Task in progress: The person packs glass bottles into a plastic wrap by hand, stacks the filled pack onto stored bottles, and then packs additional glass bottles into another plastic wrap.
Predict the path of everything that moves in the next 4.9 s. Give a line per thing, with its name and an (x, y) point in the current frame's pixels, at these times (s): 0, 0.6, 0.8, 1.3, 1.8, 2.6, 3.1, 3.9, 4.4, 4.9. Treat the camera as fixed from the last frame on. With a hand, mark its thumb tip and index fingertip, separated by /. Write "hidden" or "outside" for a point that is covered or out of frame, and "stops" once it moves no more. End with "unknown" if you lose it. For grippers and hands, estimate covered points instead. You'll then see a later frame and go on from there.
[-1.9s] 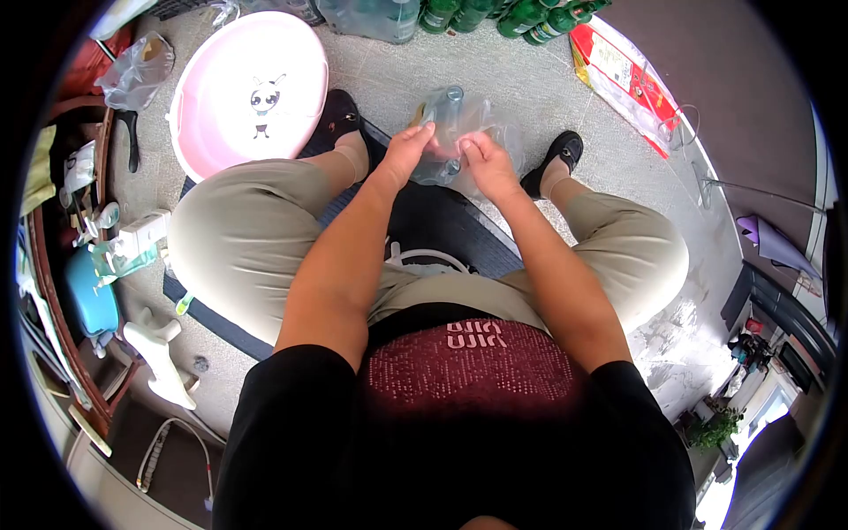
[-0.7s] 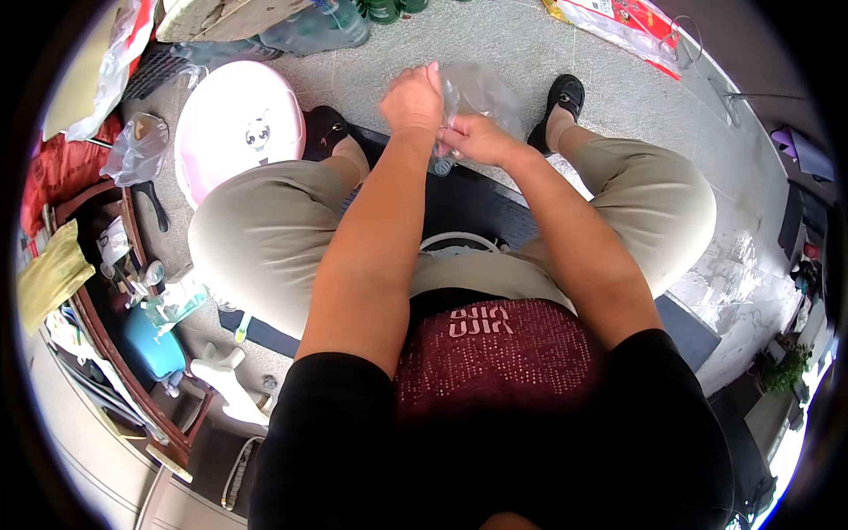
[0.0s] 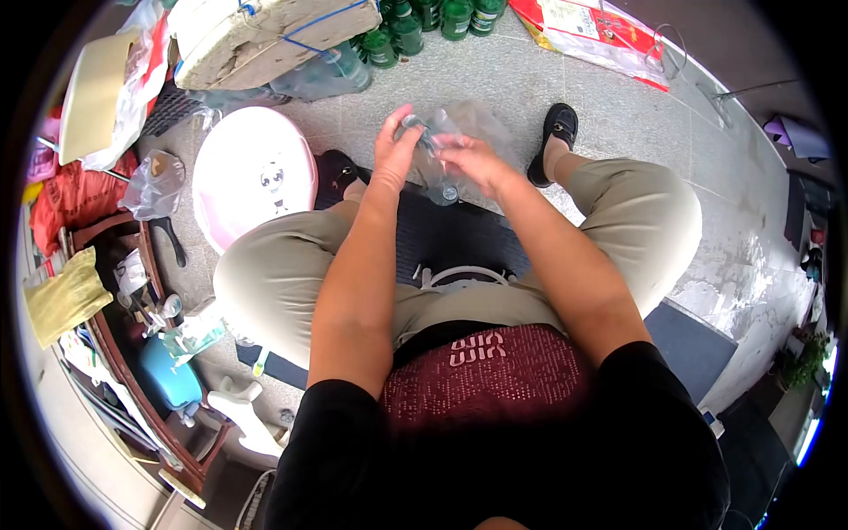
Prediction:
clear plastic bottle wrap: (461, 148) (444, 135) (450, 133) (454, 156) (455, 147) (457, 155) (453, 151) (440, 147) (442, 137) (440, 138)
green glass beer bottle: (407, 32) (407, 32) (407, 32) (407, 32) (405, 29) (513, 118) (469, 157) (469, 123) (471, 116) (472, 105)
left hand: (419, 123)/(411, 108) (453, 168)/(440, 170) (452, 176)/(442, 176) (384, 150)/(391, 157) (380, 149)/(410, 155) (390, 146)/(424, 152) (397, 148)/(421, 153) (467, 138)/(471, 141) (473, 122)/(472, 114) (473, 112)/(465, 107)
right hand: (432, 150)/(432, 147) (449, 116)/(419, 140) (444, 117)/(413, 138) (460, 94)/(465, 116) (388, 13)/outside (571, 92)/(584, 80) (507, 176)/(485, 170) (491, 129)/(488, 118) (500, 120)/(502, 107) (495, 111)/(504, 108)

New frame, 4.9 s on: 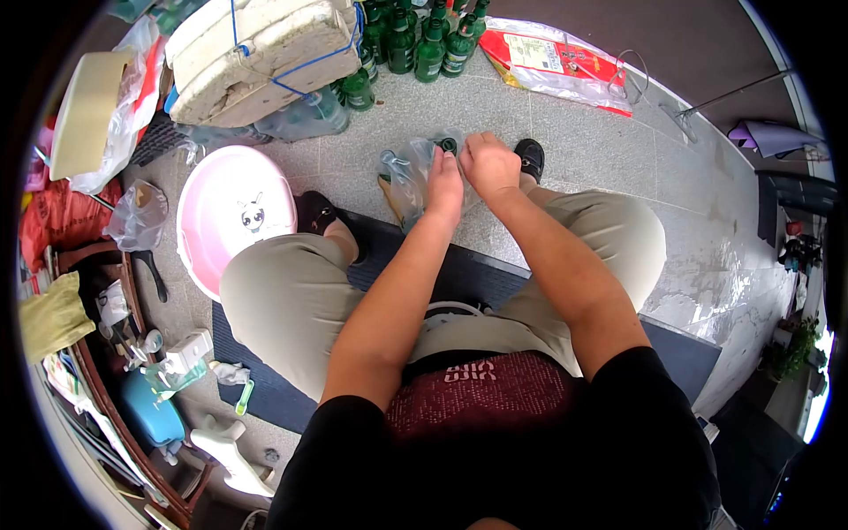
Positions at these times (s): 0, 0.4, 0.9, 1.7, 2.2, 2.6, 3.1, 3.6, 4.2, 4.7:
clear plastic bottle wrap: (415, 179) (413, 179) (413, 174) (426, 181) (426, 184) (423, 188) (414, 205) (423, 192) (421, 182) (426, 174)
green glass beer bottle: (429, 56) (429, 56) (429, 56) (429, 56) (463, 60) (494, 87) (443, 171) (456, 192) (460, 187) (468, 198)
left hand: (445, 154)/(438, 149) (422, 138)/(449, 145) (398, 135)/(461, 144) (463, 142)/(458, 149) (478, 158)/(461, 162) (482, 209)/(468, 195) (490, 242)/(482, 214) (403, 186)/(409, 179) (439, 162)/(443, 153) (460, 185)/(462, 182)
right hand: (466, 152)/(474, 149) (460, 154)/(465, 151) (457, 163)/(457, 159) (473, 47)/(493, 27) (474, 48)/(486, 39) (529, 25)/(540, 26) (435, 146)/(442, 130) (453, 195)/(451, 184) (464, 194)/(455, 176) (470, 198)/(476, 215)

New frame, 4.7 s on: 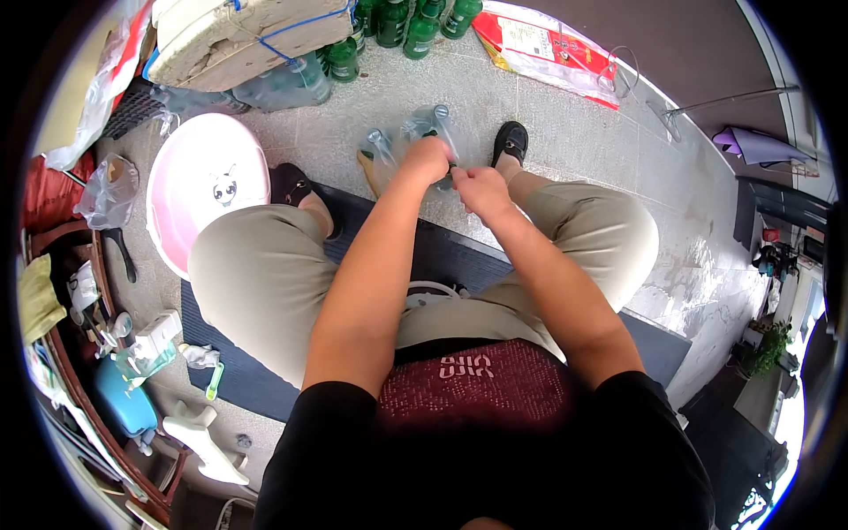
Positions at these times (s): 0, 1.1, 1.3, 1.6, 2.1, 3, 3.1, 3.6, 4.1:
green glass beer bottle: (421, 32) (421, 32) (421, 32) (421, 32) (421, 32) (475, 57) (484, 83) (429, 169) (424, 162)
left hand: (444, 161)/(446, 158) (446, 174)/(443, 180) (432, 179)/(429, 184) (446, 164)/(443, 163) (416, 181)/(410, 176) (395, 163)/(394, 155) (359, 156)/(360, 152) (381, 164)/(389, 185) (374, 169)/(382, 175)
right hand: (455, 174)/(460, 192) (431, 180)/(435, 187) (436, 172)/(441, 180) (443, 170)/(450, 174) (442, 23)/(459, 5) (513, 27)/(526, 12) (548, 51)/(562, 35) (473, 181)/(468, 158) (431, 176)/(437, 160)

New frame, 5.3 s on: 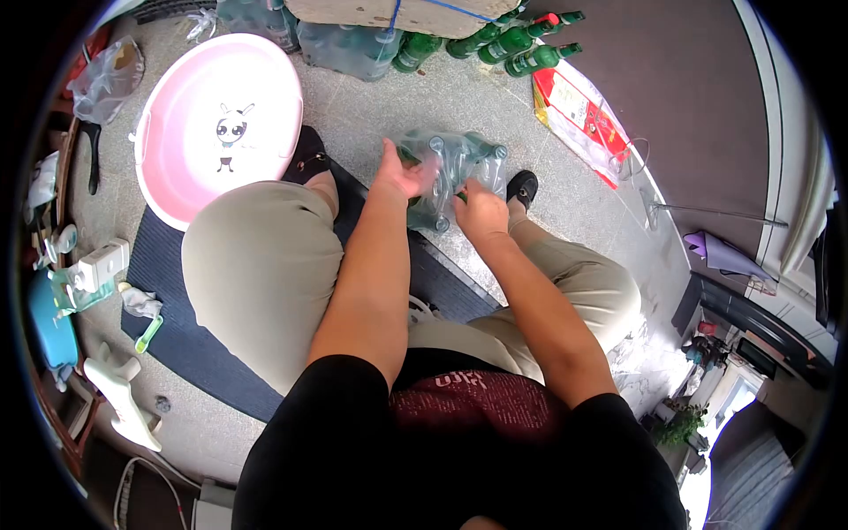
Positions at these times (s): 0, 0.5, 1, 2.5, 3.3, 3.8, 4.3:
green glass beer bottle: (461, 196) (457, 185) (471, 165) hidden hidden hidden hidden
green glass beer bottle: (509, 44) (509, 44) (509, 44) (509, 44) (509, 44) (506, 55) (573, 133)
left hand: (390, 141)/(423, 147) (392, 136)/(406, 141) (433, 153)/(445, 165) (432, 148)/(437, 149) (410, 169)/(407, 182) (402, 170)/(405, 175) (397, 153)/(408, 167)
right hand: (456, 198)/(467, 189) (454, 188)/(466, 178) (461, 161)/(466, 147) (471, 154)/(465, 165) (525, 88)/(534, 81) (530, 53)/(543, 46) (672, 152)/(664, 153)

